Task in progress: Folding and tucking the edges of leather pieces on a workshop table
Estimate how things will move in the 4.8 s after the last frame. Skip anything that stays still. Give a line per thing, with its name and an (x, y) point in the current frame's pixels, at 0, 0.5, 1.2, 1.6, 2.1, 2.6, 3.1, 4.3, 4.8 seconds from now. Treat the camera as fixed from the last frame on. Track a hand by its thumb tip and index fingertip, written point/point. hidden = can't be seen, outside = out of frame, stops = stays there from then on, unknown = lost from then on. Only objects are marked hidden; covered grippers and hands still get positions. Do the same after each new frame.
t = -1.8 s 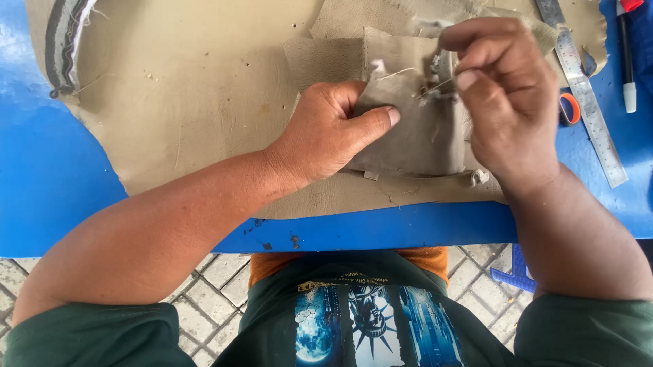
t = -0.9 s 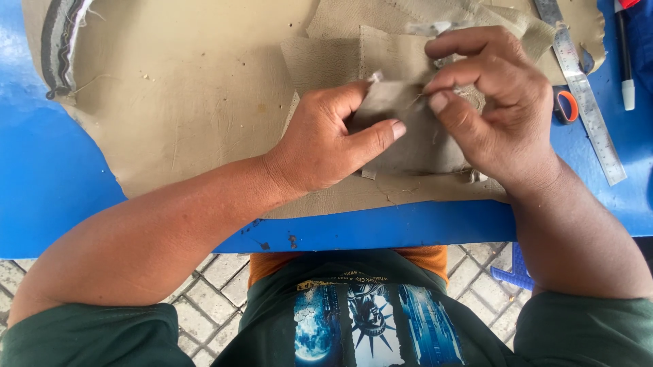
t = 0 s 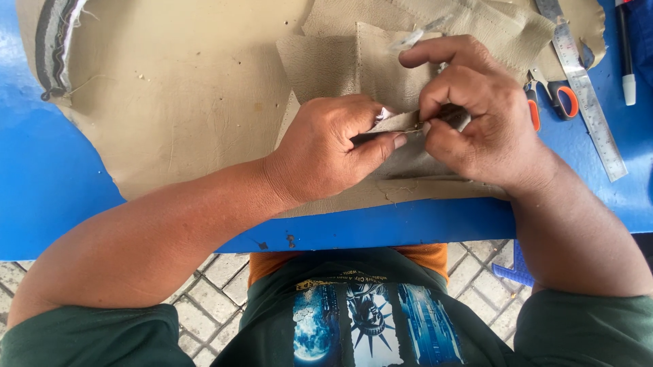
taupe leather piece with piping: (413, 145) (417, 133) (415, 137) (412, 144) (406, 131) (411, 135) (401, 132) (409, 126) (393, 132)
small white-handled blade: (415, 38) (422, 22) (437, 17) (445, 14) outside (457, 6) hidden hidden hidden
left hand: (402, 137)/(370, 138) (391, 121)/(348, 136) (391, 122)/(373, 125) (392, 129)/(364, 138) (378, 101)/(352, 128) (383, 110)/(343, 136) (386, 108)/(348, 135) (342, 93)/(366, 103) (337, 54)/(389, 105)
right hand: (439, 123)/(429, 124) (457, 110)/(437, 110) (444, 111)/(425, 104) (435, 103)/(435, 116) (436, 102)/(433, 89) (460, 75)/(454, 83) (443, 97)/(439, 95) (466, 39)/(458, 48) (430, 106)/(451, 62)

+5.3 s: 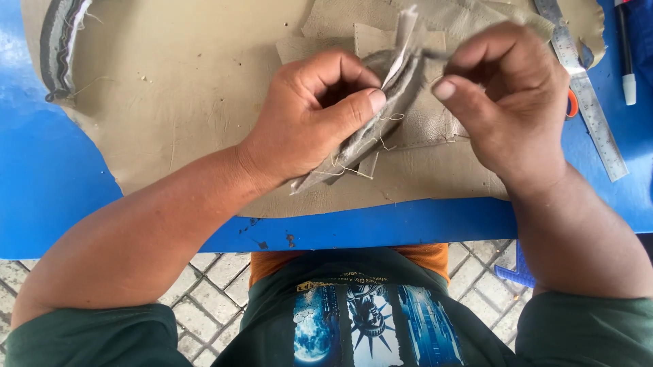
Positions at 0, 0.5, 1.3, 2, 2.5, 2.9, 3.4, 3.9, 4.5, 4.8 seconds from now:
taupe leather piece with piping: (372, 117) (409, 141) (391, 105) (396, 151) (393, 150) (407, 115) (397, 125) (406, 95) (400, 100) (404, 100)
left hand: (382, 99)/(375, 100) (405, 137)/(400, 130) (396, 131)/(379, 129) (396, 121)/(364, 131) (401, 123)/(368, 139) (384, 105)/(362, 125) (400, 118)/(354, 142) (391, 119)/(355, 143) (401, 130)/(359, 146) (399, 131)/(353, 146)
right hand: (436, 80)/(460, 69) (443, 120)/(452, 118) (400, 131)/(411, 110) (421, 98)/(411, 103) (419, 108)/(415, 103) (490, 44)/(493, 44) (403, 106)/(414, 111) (471, 39)/(474, 46) (410, 125)/(421, 97) (464, 85)/(459, 86)

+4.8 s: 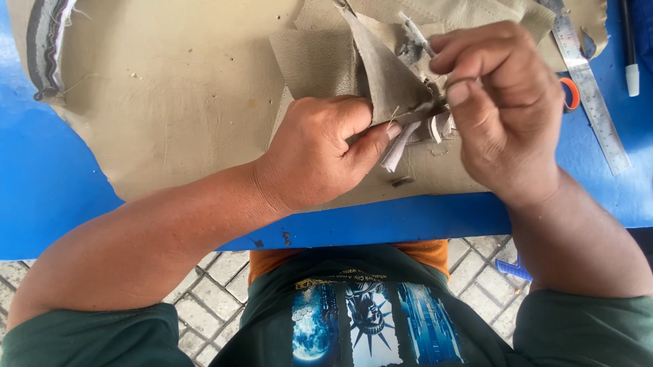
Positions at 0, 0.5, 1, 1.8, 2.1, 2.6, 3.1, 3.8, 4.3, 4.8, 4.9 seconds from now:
taupe leather piece with piping: (398, 97) (403, 148) (384, 126) (397, 151) (399, 159) (395, 153) (397, 156) (400, 160) (394, 155) (392, 145) (394, 145)
left hand: (394, 128)/(347, 144) (395, 111)/(383, 33) (367, 73)/(312, 106) (389, 110)/(370, 121) (399, 124)/(376, 126) (389, 111)/(364, 123) (391, 104)/(365, 119) (395, 117)/(370, 125) (385, 102)/(360, 118) (376, 90)/(357, 110) (384, 96)/(370, 109)
right hand: (458, 80)/(454, 81) (434, 90)/(429, 84) (472, 98)/(433, 108) (407, 94)/(405, 94) (412, 102)/(416, 115) (433, 92)/(433, 90) (405, 90)/(410, 94) (412, 104)/(414, 109) (397, 106)/(406, 96) (414, 105)/(421, 82) (404, 102)/(418, 83)

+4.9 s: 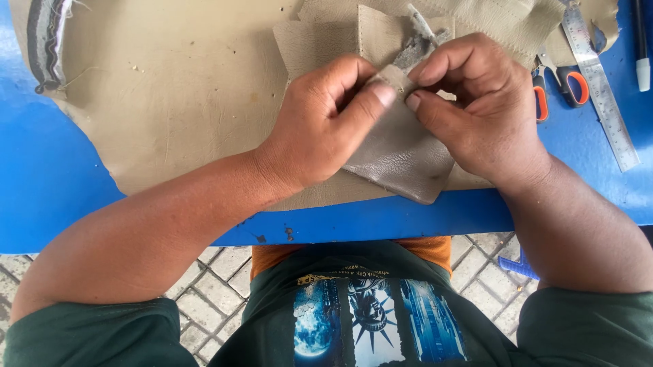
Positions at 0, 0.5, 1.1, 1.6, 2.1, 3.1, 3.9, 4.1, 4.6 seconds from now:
taupe leather piece with piping: (398, 141) (400, 146) (403, 161) (398, 155) (398, 154) (393, 149) stops
left hand: (389, 89)/(374, 103) (387, 104)/(363, 114) (384, 119)/(366, 118) (385, 108)/(356, 114) (383, 110)/(352, 117) (387, 99)/(345, 110) (387, 103)/(356, 115) (385, 98)/(342, 110) (381, 100)/(337, 111)
right hand: (409, 96)/(423, 77) (410, 90)/(407, 93) (409, 106)/(406, 113) (428, 97)/(424, 103) (406, 95)/(407, 103) (404, 84)/(406, 94) (428, 96)/(431, 98) (421, 99)/(426, 87) (414, 86)/(406, 88)

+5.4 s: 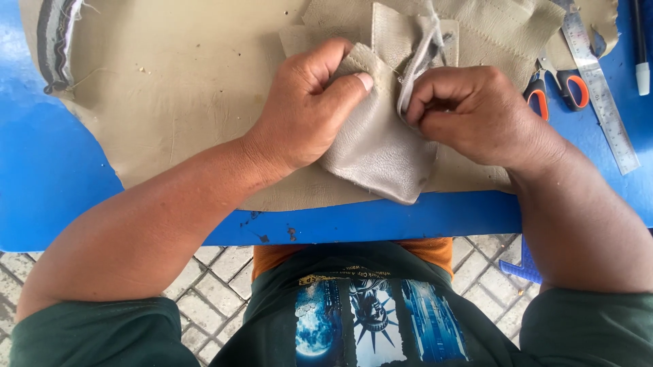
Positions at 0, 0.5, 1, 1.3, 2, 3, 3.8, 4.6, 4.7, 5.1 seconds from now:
taupe leather piece with piping: (380, 131) (392, 110) (391, 109) (392, 101) (389, 119) (394, 113) (398, 143) (399, 149) (399, 149) (393, 164)
left hand: (365, 79)/(338, 95) (370, 73)/(370, 76) (371, 72)/(374, 62) (382, 85)/(386, 69) (374, 77)/(375, 93) (368, 73)/(374, 77) (392, 101)/(368, 117) (386, 101)/(356, 120) (387, 106)/(355, 121) (387, 112)/(358, 124)
right hand: (426, 123)/(406, 124) (433, 70)/(429, 66) (437, 56)/(443, 47) (435, 67)/(465, 41) (406, 80)/(410, 66) (420, 70)/(427, 65) (411, 82)/(406, 82) (409, 81)/(406, 88) (411, 84)/(404, 88) (407, 98)/(399, 101)

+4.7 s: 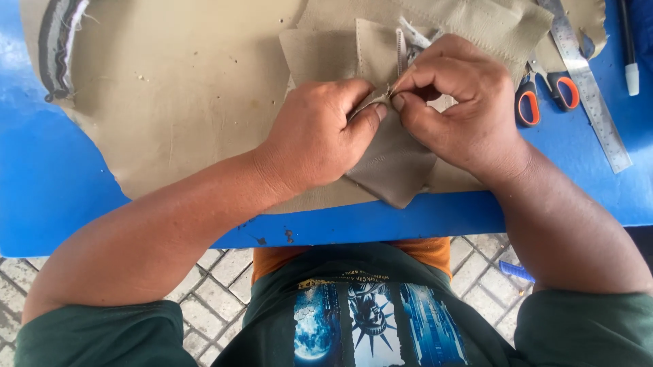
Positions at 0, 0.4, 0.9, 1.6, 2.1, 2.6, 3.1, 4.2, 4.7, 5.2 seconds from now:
taupe leather piece with piping: (392, 151) (387, 166) (387, 165) (387, 158) (388, 163) (390, 172) (385, 170) (385, 168) (392, 151) (389, 121)
left hand: (380, 109)/(349, 124) (380, 115)/(352, 127) (380, 115)/(352, 126) (379, 109)/(364, 123) (379, 112)/(353, 124) (382, 121)/(368, 125) (383, 119)/(360, 123) (380, 116)/(358, 122) (377, 101)/(381, 108) (361, 79)/(367, 84)
right hand: (403, 88)/(395, 91) (400, 101)/(392, 104) (400, 102)/(388, 99) (394, 110)/(392, 96) (402, 107)/(395, 106) (406, 111)/(397, 111) (403, 114)/(394, 111) (403, 107)/(397, 105) (398, 108)/(415, 84) (428, 72)/(438, 55)

